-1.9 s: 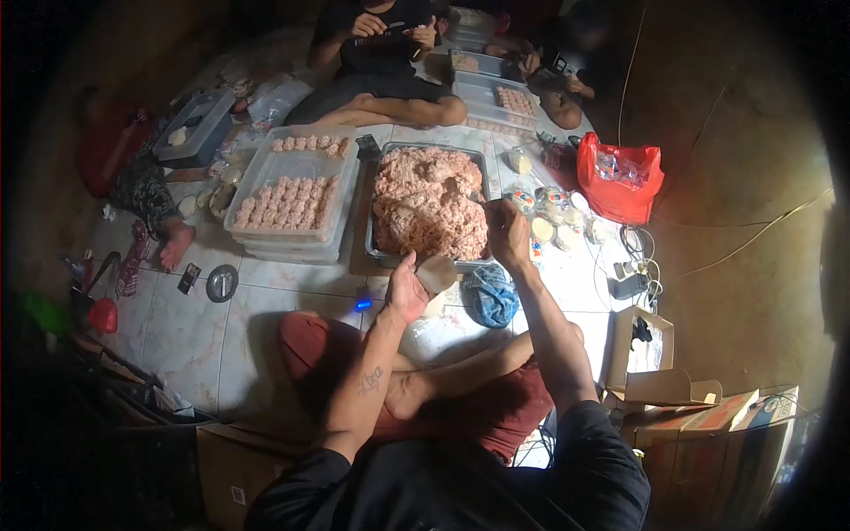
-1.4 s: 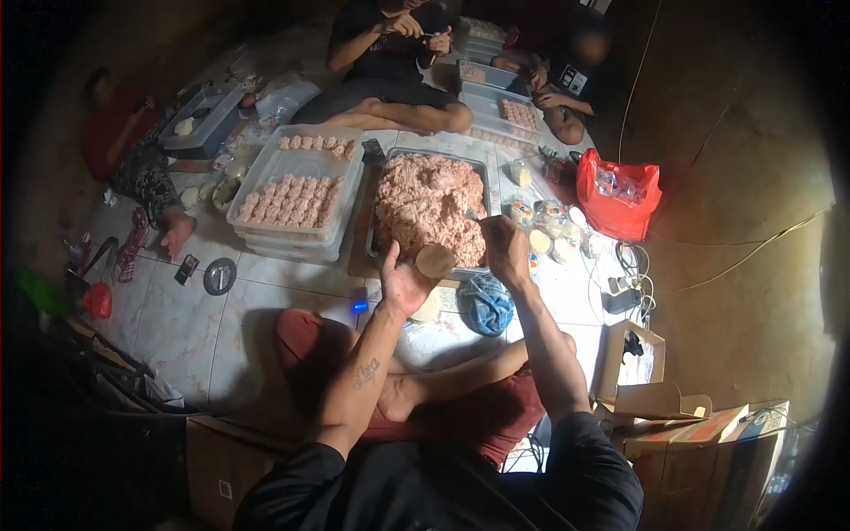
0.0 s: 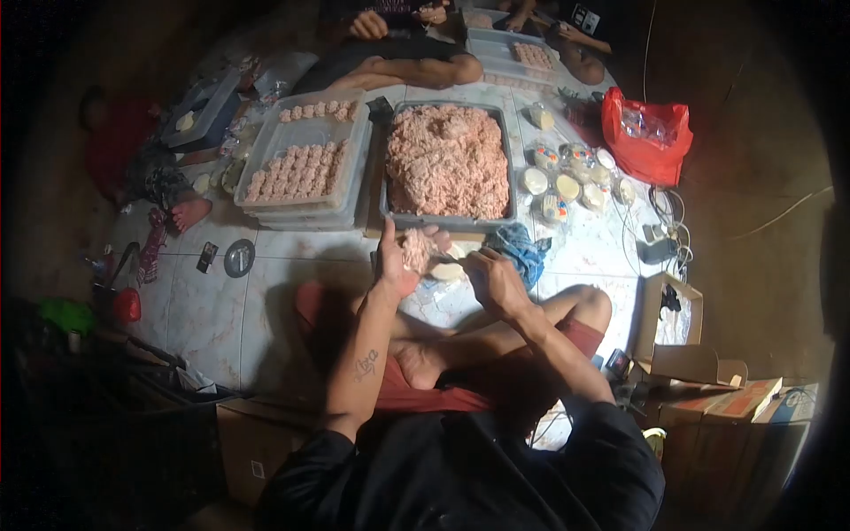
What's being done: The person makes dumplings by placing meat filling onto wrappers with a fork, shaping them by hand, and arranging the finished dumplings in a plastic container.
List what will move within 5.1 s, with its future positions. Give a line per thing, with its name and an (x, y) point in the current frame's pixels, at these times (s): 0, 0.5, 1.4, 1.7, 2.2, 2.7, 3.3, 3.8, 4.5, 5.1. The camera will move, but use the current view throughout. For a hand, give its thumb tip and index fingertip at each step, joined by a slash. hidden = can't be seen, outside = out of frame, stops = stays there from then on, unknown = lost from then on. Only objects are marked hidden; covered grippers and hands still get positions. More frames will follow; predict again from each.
metal fork: (449, 260) (455, 242) (489, 174) (475, 182) (463, 224) (484, 173) (467, 223) (464, 210) (459, 227) (452, 257)
round dumpling wrapper with meat filling: (418, 251) (434, 246) (454, 192) (447, 203) (428, 225) (444, 211) (445, 240) (412, 262) (417, 277) (416, 267)
left hand: (382, 215)/(436, 223) (393, 203)/(451, 218) (433, 144)/(472, 174) (420, 153)/(468, 185) (411, 196)/(434, 192) (435, 188)/(452, 172) (401, 189)/(465, 203) (369, 220)/(421, 215) (385, 235)/(422, 234) (364, 239)/(423, 242)
right hand: (472, 267)/(468, 263) (472, 252)/(467, 240) (501, 180)/(500, 177) (484, 191)/(487, 187) (480, 236)/(479, 233) (499, 187)/(500, 183) (488, 233)/(480, 227) (484, 231)/(484, 230) (474, 242)/(476, 237) (469, 274)/(467, 266)

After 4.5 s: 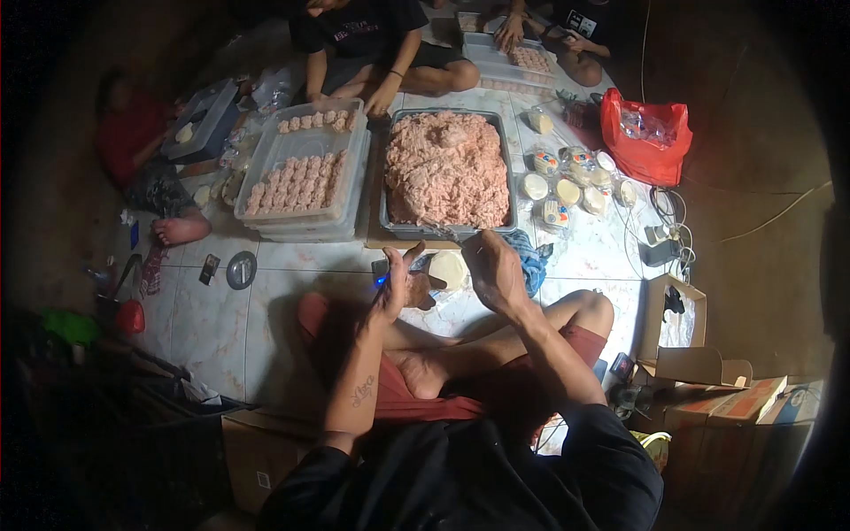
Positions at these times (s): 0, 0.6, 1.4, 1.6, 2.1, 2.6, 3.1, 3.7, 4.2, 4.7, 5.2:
metal fork: (458, 239) (452, 268) (450, 285) (449, 289) (446, 272) (452, 283) (465, 280) (455, 284) (456, 250) (475, 241) (465, 275)
round dumpling wrapper with meat filling: (418, 288) (417, 279) (420, 298) (418, 287) (411, 325) (389, 307) (377, 298) (382, 299) (419, 262) (426, 281) (412, 269)
left hand: (385, 247)/(422, 245) (364, 252)/(424, 253) (390, 254)/(443, 273) (381, 256)/(432, 261) (403, 301)/(447, 301) (388, 282)/(394, 280) (378, 293)/(366, 285) (386, 301)/(383, 297) (405, 254)/(404, 257) (434, 288)/(441, 268) (446, 279)/(422, 269)
right hand: (474, 253)/(476, 249) (469, 285)/(467, 278) (476, 289)/(460, 279) (474, 299)/(467, 291) (439, 288)/(437, 279) (451, 295)/(450, 305) (453, 298)/(452, 298) (447, 302)/(446, 301) (450, 267)/(445, 271) (478, 259)/(467, 257) (476, 289)/(468, 280)

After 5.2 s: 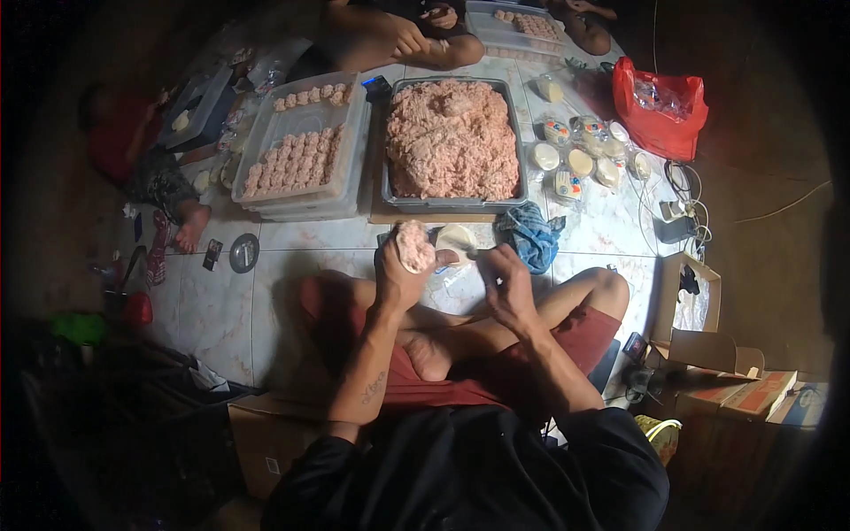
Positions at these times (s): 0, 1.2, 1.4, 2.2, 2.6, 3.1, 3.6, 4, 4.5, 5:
metal fork: (471, 252) (450, 249) (444, 273) (463, 223) (447, 266) (457, 259) (467, 252) (468, 253) (441, 274) (477, 259)
round dumpling wrapper with meat filling: (414, 247) (354, 237) (360, 241) (356, 254) (348, 230) (368, 233) (402, 250) (393, 257) (412, 262) (411, 256)
left hand: (452, 256)/(426, 247) (320, 247)/(371, 222) (327, 255)/(380, 228) (335, 283)/(383, 237) (322, 235)/(364, 217) (337, 230)/(379, 217) (441, 261)/(419, 239) (432, 263)/(416, 238) (450, 266)/(426, 249) (444, 274)/(429, 249)
right hand: (484, 267)/(475, 258) (461, 282)/(453, 268) (455, 291)/(446, 280) (481, 257)/(473, 248) (461, 291)/(450, 275) (457, 281)/(446, 266) (476, 269)/(462, 271) (478, 277)/(469, 274) (454, 290)/(443, 280) (494, 276)/(495, 271)

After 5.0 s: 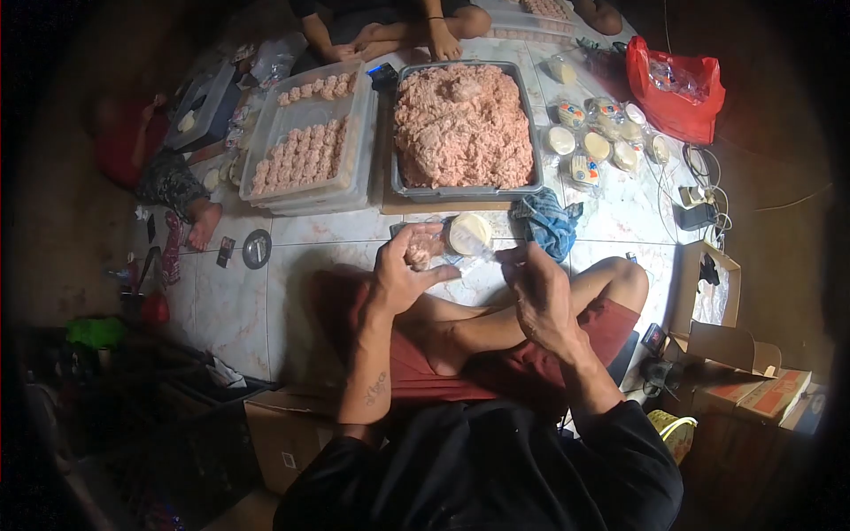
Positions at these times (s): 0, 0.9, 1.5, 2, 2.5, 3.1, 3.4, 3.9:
metal fork: (489, 254) (463, 273) (492, 154) (477, 256) (492, 136) (468, 243) (448, 260) (444, 264)
round dumpling wrapper with meat filling: (421, 251) (430, 257) (439, 263) (440, 249) (443, 266) (443, 250) (432, 253) (439, 259)
left hand: (455, 269)/(439, 244) (455, 264)/(439, 247) (473, 293)/(452, 267) (467, 252)/(453, 237) (471, 292)/(460, 259) (462, 255)/(447, 242) (453, 260)/(436, 245) (443, 263)/(433, 244)
right hand: (507, 271)/(508, 266) (496, 289)/(494, 284) (501, 166)/(499, 155) (517, 266)/(517, 264) (513, 161)/(507, 153) (508, 265)/(498, 255) (495, 273)/(489, 266) (489, 270)/(485, 265)

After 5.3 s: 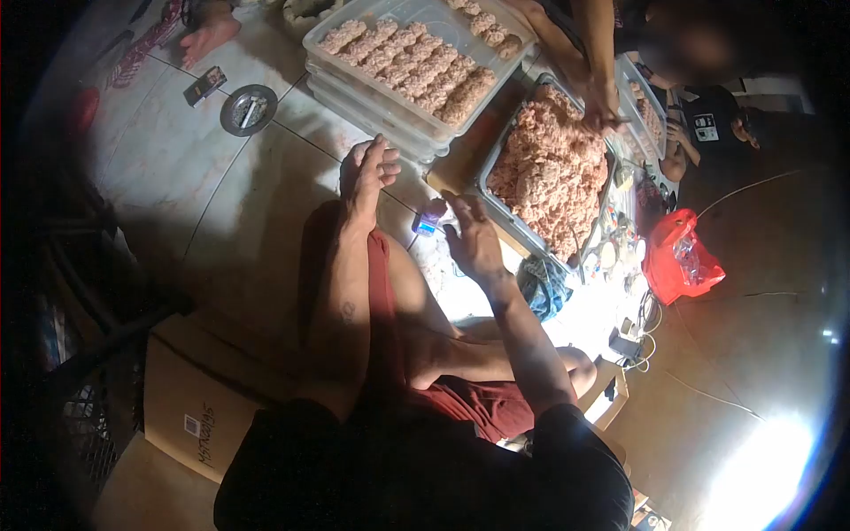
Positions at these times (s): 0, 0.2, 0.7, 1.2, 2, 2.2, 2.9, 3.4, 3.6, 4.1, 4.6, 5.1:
metal fork: (575, 242) (575, 242) (575, 242) (575, 242) hidden hidden (579, 235) (573, 247) (584, 249) (571, 229) (601, 261) (554, 299)
round dumpling wrapper with meat filling: hidden hidden hidden hidden hidden hidden hidden hidden hidden (501, 264) (539, 258) (554, 271)
left hand: (381, 138)/(385, 144) (390, 142)/(389, 146) (490, 254)/(485, 237) (492, 276)/(495, 268) (501, 282)/(496, 270) (502, 279)/(494, 264) (500, 274)/(496, 252) (499, 272)/(489, 253) (504, 271)/(491, 254) (501, 276)/(490, 263) (526, 215)/(553, 242) (553, 226)/(582, 241)
right hand: (453, 225)/(450, 196) (505, 252)/(503, 245) (492, 271)/(504, 255) (566, 285)/(566, 284) (556, 221)/(560, 219) (563, 223)/(569, 223) (594, 246)/(595, 236) (590, 255)/(592, 253) (596, 248)/(600, 250) (592, 244)/(590, 247) (606, 284)/(603, 274) (560, 324)/(564, 316)

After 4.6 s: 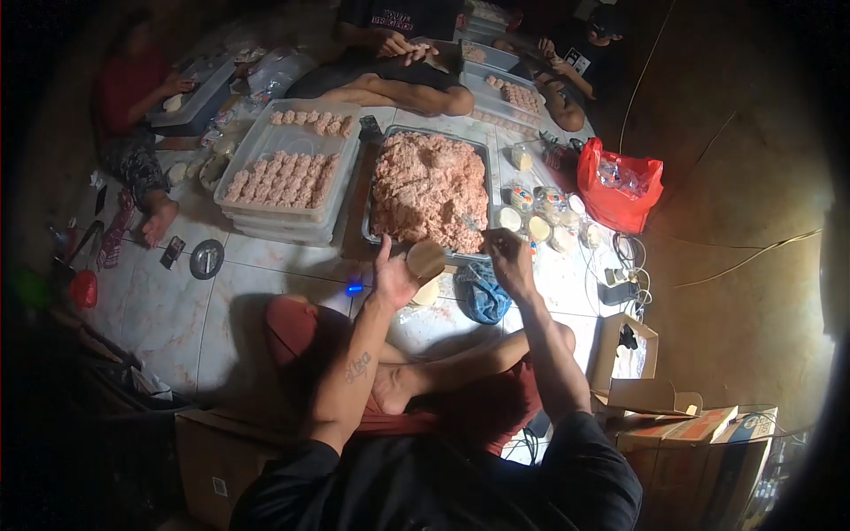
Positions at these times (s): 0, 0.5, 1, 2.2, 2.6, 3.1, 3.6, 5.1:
metal fork: (475, 228) (442, 279) (430, 285) (446, 231) (427, 304) (432, 296) (444, 244) (449, 270)
round dumpling wrapper with meat filling: (425, 259) (417, 257) (406, 276) (392, 306) (407, 282) (393, 293) (394, 313) (400, 300)
left hand: (389, 234)/(431, 241) (383, 226)/(432, 223) (375, 244)/(426, 247) (363, 273)/(402, 273) (358, 261)/(411, 257) (358, 266)/(402, 267) (370, 281)/(402, 292) (387, 263)/(407, 262)
right hand: (488, 241)/(485, 237) (458, 295)/(455, 286) (464, 306)/(452, 291) (461, 253)/(460, 246) (448, 317)/(438, 303) (456, 306)/(447, 293) (453, 243)/(450, 240) (440, 294)/(438, 297)

